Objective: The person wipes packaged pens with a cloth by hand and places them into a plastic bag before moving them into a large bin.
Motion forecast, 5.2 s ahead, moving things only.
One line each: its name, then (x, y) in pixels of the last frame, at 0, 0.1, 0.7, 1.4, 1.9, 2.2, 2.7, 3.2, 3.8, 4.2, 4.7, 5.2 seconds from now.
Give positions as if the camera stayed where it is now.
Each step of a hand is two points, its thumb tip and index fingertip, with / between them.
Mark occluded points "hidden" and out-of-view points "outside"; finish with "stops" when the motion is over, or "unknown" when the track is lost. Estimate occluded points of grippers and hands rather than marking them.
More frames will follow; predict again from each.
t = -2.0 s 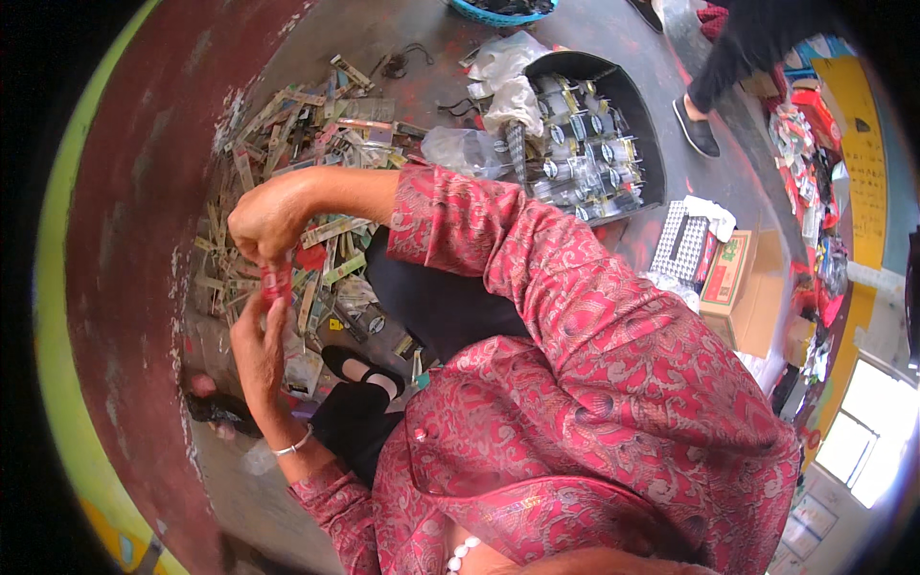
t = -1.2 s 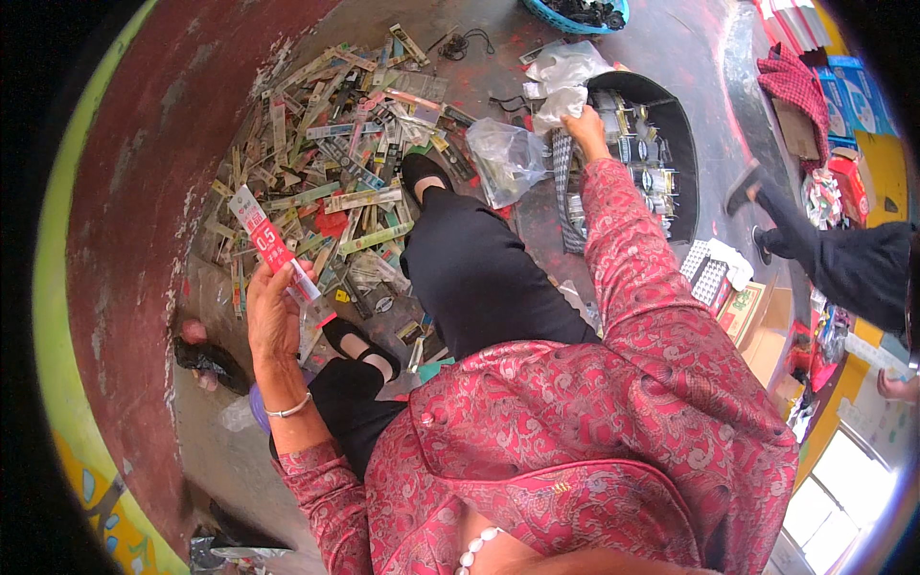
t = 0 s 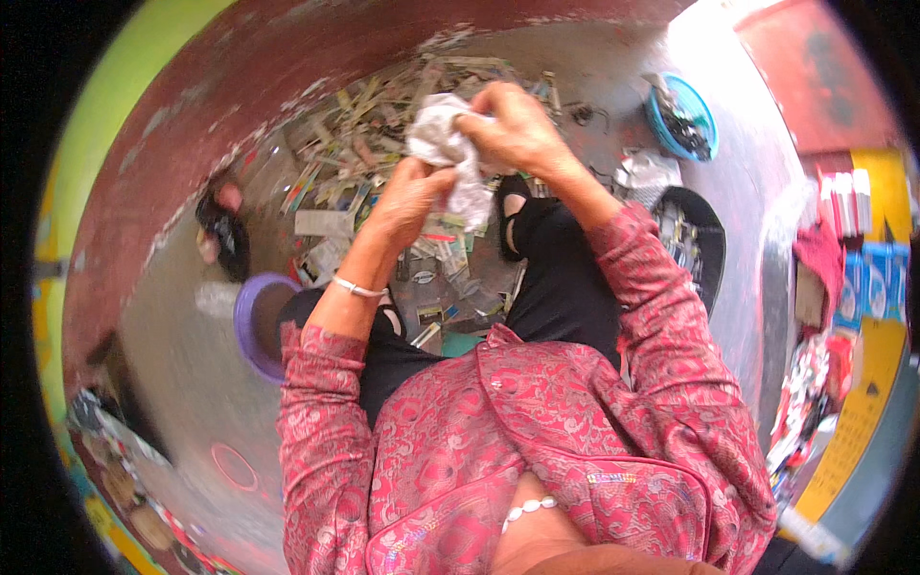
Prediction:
red and white pen refill package: hidden hidden hidden (448, 157) (455, 189) (398, 152) (339, 139) (359, 130) (349, 154) (291, 164) (388, 171) (391, 161)
white cloth: (448, 148) (453, 150) (463, 153) (551, 93) (469, 131) (481, 125) (382, 168) (422, 167) (453, 150) (426, 187) (446, 141) (438, 144)
left hand: (460, 172)/(468, 157) (465, 178)/(475, 162) (478, 177)/(489, 177) (450, 181)/(458, 165) (458, 203)/(468, 191) (407, 154)/(419, 148) (335, 140)/(354, 125) (350, 129)/(368, 113) (349, 132)/(355, 129) (271, 142)/(290, 126) (393, 137)/(418, 149) (400, 158)/(420, 160)
right hand: (465, 121)/(482, 110) (468, 114)/(490, 104) (481, 124)/(480, 113) (577, 74)/(578, 65) (484, 98)/(488, 88) (494, 89)/(490, 82) (431, 190)/(423, 185) (425, 142)/(419, 139) (396, 182)/(400, 175) (446, 171)/(451, 160) (443, 95)/(447, 108) (431, 71)/(435, 84)

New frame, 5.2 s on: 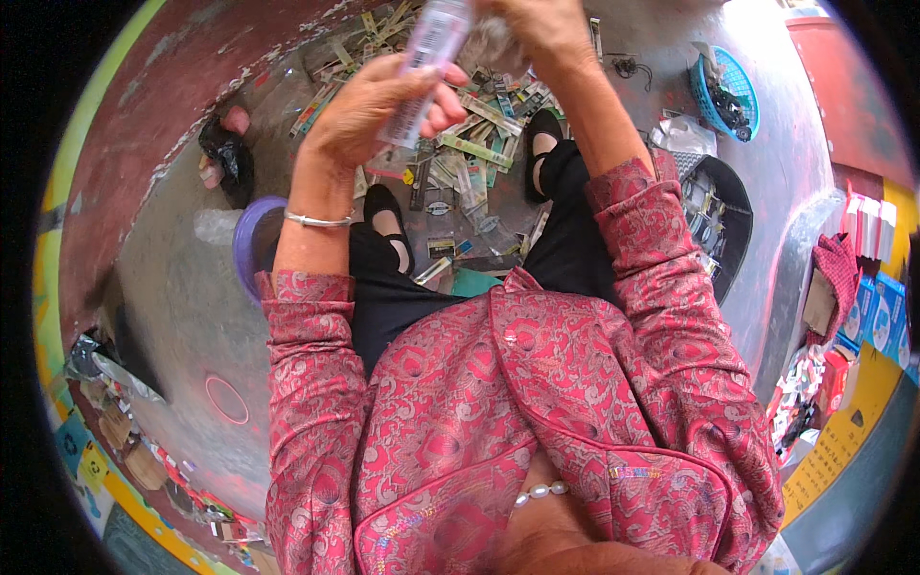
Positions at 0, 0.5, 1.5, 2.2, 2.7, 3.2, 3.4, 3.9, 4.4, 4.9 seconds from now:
red and white pen refill package: (425, 69) (424, 57) (367, 72) (363, 102) (340, 103) (349, 102) (355, 102) (377, 97) (385, 102) (366, 95)
white cloth: (496, 43) (495, 19) (433, 62) (549, 13) (547, 99) (547, 103) (560, 109) (539, 109) (558, 113) (595, 98)
blue pen refill package: hidden hidden hidden hidden (500, 51) (497, 92) (497, 92) (491, 79) (528, 55) (524, 80)
left hand: (437, 66)/(459, 73) (435, 67)/(449, 47) (385, 15)/(403, 25) (375, 73)/(390, 64) (352, 104)/(354, 73) (361, 104)/(358, 83) (366, 107)/(363, 86) (386, 100)/(383, 82) (399, 97)/(396, 90) (371, 78)/(380, 76)
right hand: outside outside (429, 13)/(422, 25) outside (505, 77)/(517, 68) (526, 78)/(537, 77) (539, 92)/(546, 87) (498, 97)/(507, 96) (537, 88)/(539, 86) (556, 84)/(556, 83)

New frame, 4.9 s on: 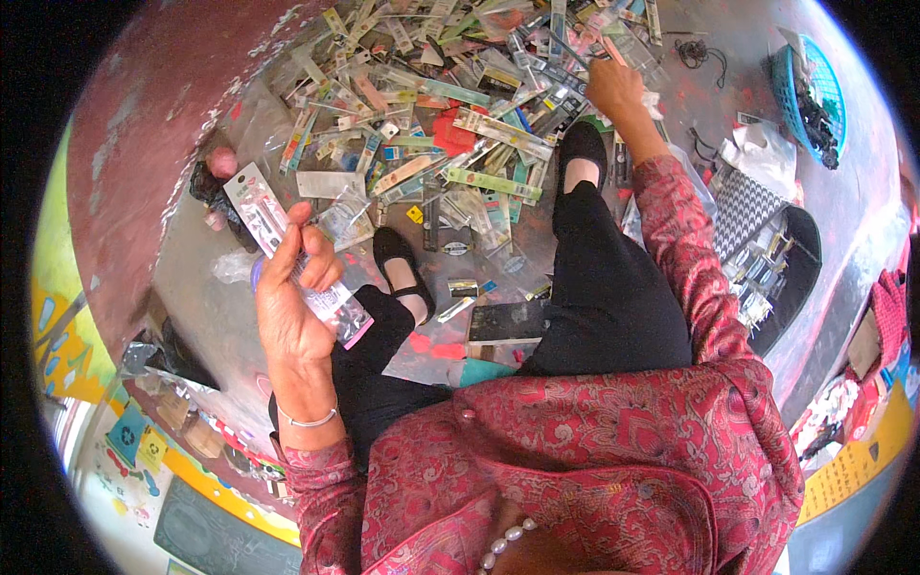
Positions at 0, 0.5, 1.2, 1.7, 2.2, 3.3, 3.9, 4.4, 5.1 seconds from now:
red and white pen refill package: (295, 256) (305, 252) (312, 253) (317, 250) (322, 251) (331, 250) (325, 241) (264, 217) (201, 230)
white cloth: (650, 105) (598, 115) (569, 108) (549, 104) (530, 108) hidden (456, 192) (436, 246) (423, 359)
blue pen refill package: (553, 72) (570, 37) (466, 128) (521, 43) (513, 35) (474, 58) (384, 116) (310, 199) (245, 118)
left hand: (291, 227)/(307, 203) (302, 232)/(315, 203) (312, 233)/(322, 206) (318, 233)/(328, 206) (324, 233)/(334, 207) (336, 234)/(347, 212) (334, 213)/(347, 200) (328, 199)/(318, 204) (227, 252)/(266, 198)
right hand: (596, 83)/(597, 79) (574, 82)/(580, 72) (494, 158)/(498, 145) (521, 73)/(536, 60) (506, 76)/(524, 42) (500, 91)/(500, 65) (411, 175)/(424, 153) (389, 251)/(393, 227) (309, 325)/(318, 308)

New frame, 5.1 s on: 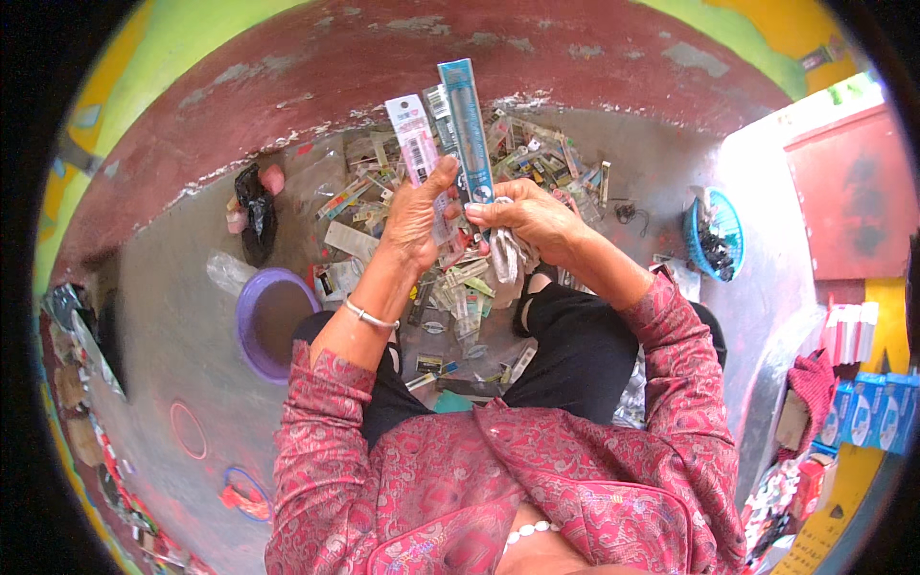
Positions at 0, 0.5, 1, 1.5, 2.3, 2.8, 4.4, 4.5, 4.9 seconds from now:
red and white pen refill package: (418, 151) (386, 153) (456, 179) (433, 172) (450, 149) hidden hidden hidden (427, 167)
white cloth: (507, 252) (477, 280) (498, 147) (476, 179) hidden hidden (557, 231) (560, 230) (649, 231)
blue pen refill package: (469, 132) (428, 179) (473, 255) (458, 239) (490, 188) hidden hidden hidden (540, 156)
black pen refill package: (441, 118) (410, 130) hidden hidden hidden hidden hidden hidden hidden
left hand: (444, 164)/(452, 166) (435, 181)/(441, 175) (491, 240)/(495, 222) (474, 213)/(473, 206) (463, 177)/(467, 174) unknown
right hand: (468, 210)/(459, 217) (454, 216)/(454, 229) (508, 163)/(514, 151) (488, 183)/(498, 180) (482, 270)/(481, 249) (519, 283)/(518, 256) (507, 211)/(514, 196) (511, 209)/(517, 198) (588, 192)/(591, 182)

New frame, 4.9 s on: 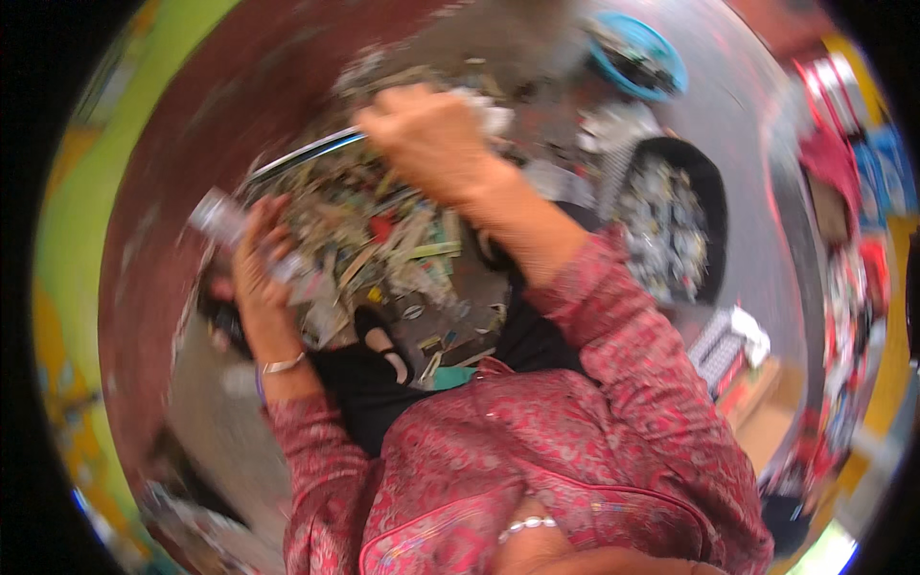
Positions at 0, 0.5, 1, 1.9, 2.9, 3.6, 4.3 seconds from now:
red and white pen refill package: (247, 237) (278, 245) (301, 240) (314, 243) (302, 246) (299, 233) (295, 247)
white cloth: (486, 115) (413, 121) (321, 215) (395, 219) (382, 204) (363, 173) (393, 223)
blue pen refill package: (309, 151) (324, 232) (329, 231) (337, 230) (305, 217) (305, 213) (306, 222)
black pen refill package: hidden (316, 273) (333, 263) (364, 246) (354, 249) (339, 236) (342, 245)
left hand: (272, 233)/(277, 205) (301, 270)/(343, 245) (345, 263)/(356, 244) (351, 265)/(363, 239) (338, 255)/(353, 234) (345, 257)/(354, 229) (338, 275)/(344, 247)
right hand: (384, 135)/(379, 123) (353, 187)/(318, 177) (300, 216)/(296, 211) (323, 202)/(335, 199) (313, 188)/(358, 180) (334, 129)/(346, 124) (324, 200)/(350, 202)

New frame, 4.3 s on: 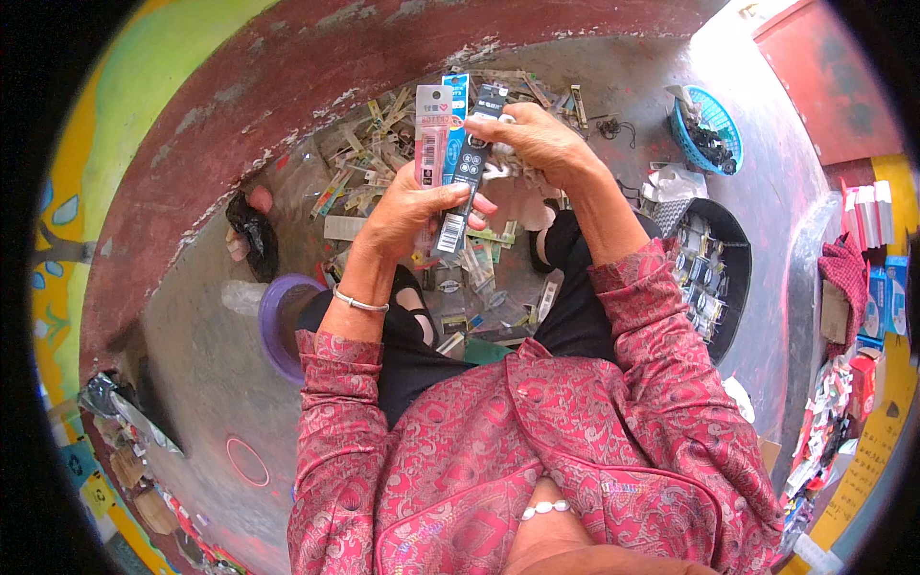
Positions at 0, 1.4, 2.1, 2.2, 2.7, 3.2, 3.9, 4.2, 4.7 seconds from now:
red and white pen refill package: (431, 147) (433, 160) (378, 150) (382, 151) (395, 148) (394, 146) (414, 206) (421, 196) (390, 172)
white cloth: (517, 170) (497, 121) (490, 224) (508, 214) (498, 208) (505, 237) (527, 220) (534, 208) (441, 132)
blue pen refill package: (454, 129) (451, 149) (385, 134) (390, 136) (434, 178) (402, 122) (420, 194) (430, 185) (388, 158)
black pen refill package: (470, 167) (458, 180) (408, 140) (414, 142) (431, 141) (425, 140) (424, 177) (425, 169) (389, 148)
left hand: (468, 185)/(473, 168) (473, 192)/(485, 158) (427, 150)/(431, 114) (430, 151)/(438, 117) (412, 126)/(458, 115) (425, 136)/(450, 125) (374, 125)/(415, 112) (373, 127)/(410, 110) (375, 126)/(406, 113)
right hand: (471, 122)/(481, 139) (496, 91)/(499, 89) (433, 194)/(452, 193) (440, 198)/(451, 198) (448, 187)/(447, 193) (436, 212)/(437, 205) (460, 216)/(462, 206) (463, 187)/(473, 185) (409, 174)/(412, 161)

